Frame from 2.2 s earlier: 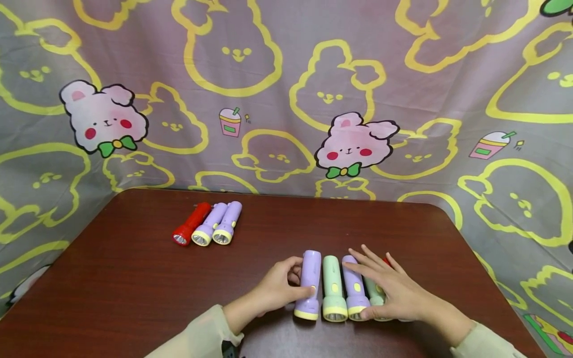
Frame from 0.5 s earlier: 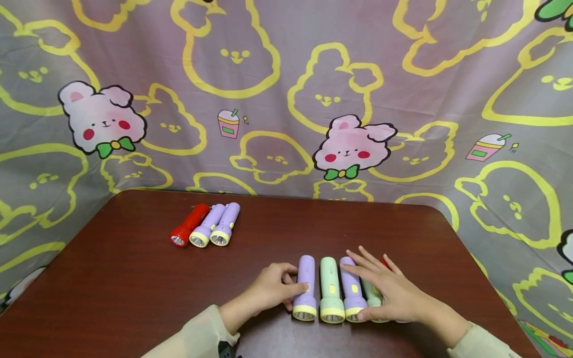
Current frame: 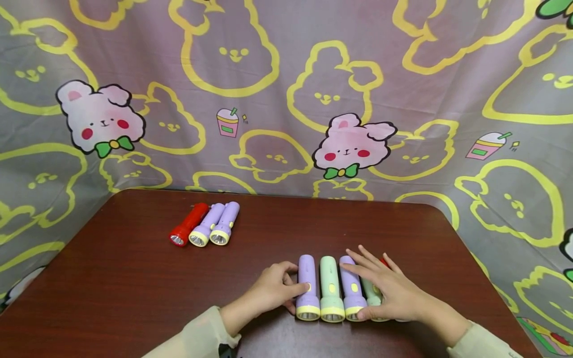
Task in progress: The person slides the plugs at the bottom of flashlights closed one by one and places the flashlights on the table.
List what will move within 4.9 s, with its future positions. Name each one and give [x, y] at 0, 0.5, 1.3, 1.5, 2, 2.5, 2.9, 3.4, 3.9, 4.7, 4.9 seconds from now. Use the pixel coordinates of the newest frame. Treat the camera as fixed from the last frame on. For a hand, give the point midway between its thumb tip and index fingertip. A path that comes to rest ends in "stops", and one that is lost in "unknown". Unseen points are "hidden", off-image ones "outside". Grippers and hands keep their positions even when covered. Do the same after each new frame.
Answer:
purple flashlight: [226, 223] [226, 223] [226, 223] [226, 223] [226, 223] [227, 223] [228, 222] [236, 222] [239, 226] [232, 220] [231, 221]
left hand: [305, 281] [297, 275] [242, 244] [232, 232] [225, 216] [228, 213] [230, 216] [236, 216] [240, 219] [232, 215] [231, 215]

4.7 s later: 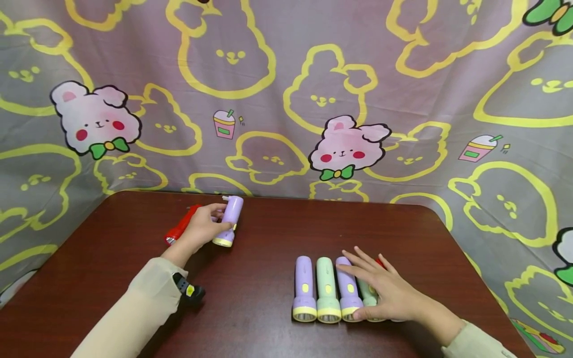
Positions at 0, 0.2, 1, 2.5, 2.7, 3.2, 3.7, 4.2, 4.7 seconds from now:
purple flashlight: [229, 221] [228, 222] [225, 221] [234, 235] [237, 236] [243, 240] [253, 242] [261, 245] [265, 246]
left hand: [229, 216] [228, 216] [223, 215] [232, 227] [235, 229] [241, 233] [252, 235] [260, 239] [264, 240]

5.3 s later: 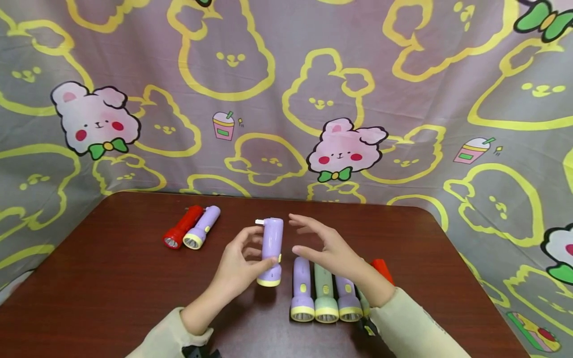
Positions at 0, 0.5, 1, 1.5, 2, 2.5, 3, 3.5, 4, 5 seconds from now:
purple flashlight: [271, 253] [275, 255] [276, 255] [277, 258] [278, 258] [279, 258] [281, 257] [282, 256] [283, 254] [274, 254]
left hand: [271, 246] [274, 249] [276, 249] [277, 252] [278, 252] [279, 251] [281, 251] [282, 249] [285, 249] [276, 250]
right hand: [291, 234] [276, 232] [273, 235] [274, 238] [276, 239] [278, 239] [281, 238] [283, 237] [284, 236] [311, 246]

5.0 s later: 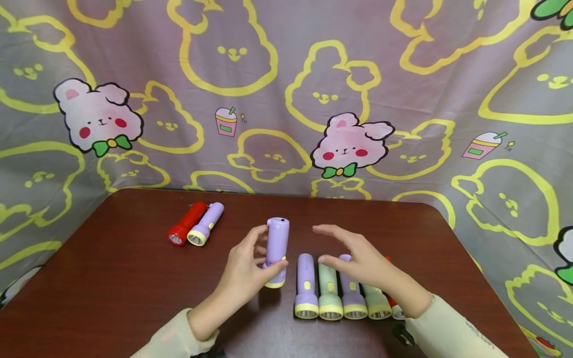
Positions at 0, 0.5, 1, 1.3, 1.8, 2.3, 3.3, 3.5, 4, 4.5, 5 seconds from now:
purple flashlight: [277, 253] [268, 252] [265, 257] [268, 265] [276, 281] [280, 282] stops
left hand: [279, 248] [269, 248] [265, 251] [269, 258] [277, 272] [281, 274] [280, 277] [280, 275] [282, 275] [275, 271] [240, 255]
right hand: [315, 245] [345, 267] [345, 282] stops

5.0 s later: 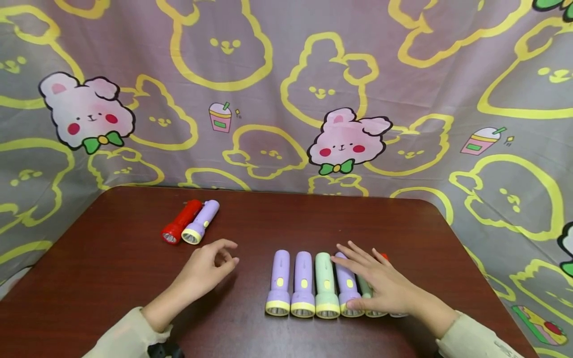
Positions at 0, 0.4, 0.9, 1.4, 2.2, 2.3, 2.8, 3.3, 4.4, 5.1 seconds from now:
purple flashlight: [201, 222] [201, 222] [201, 222] [203, 223] [209, 223] [210, 224] [213, 226] [214, 225] [218, 229] [232, 237]
left hand: [236, 254] [216, 234] [203, 216] [200, 214] [209, 215] [211, 216] [212, 218] [213, 217] [218, 222] [233, 231]

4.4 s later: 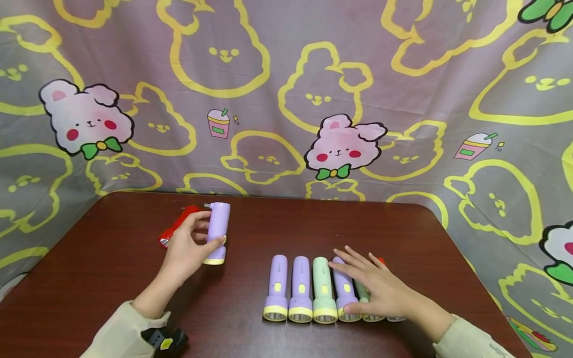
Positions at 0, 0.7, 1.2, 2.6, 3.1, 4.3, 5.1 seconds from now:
purple flashlight: [217, 234] [231, 242] [241, 244] [274, 257] [278, 259] [279, 263] [281, 264]
left hand: [216, 227] [231, 235] [241, 238] [274, 250] [279, 253] [282, 257] [282, 258]
right hand: [335, 288] [335, 287] [335, 288] [324, 249] [297, 233] [277, 242] [280, 244]

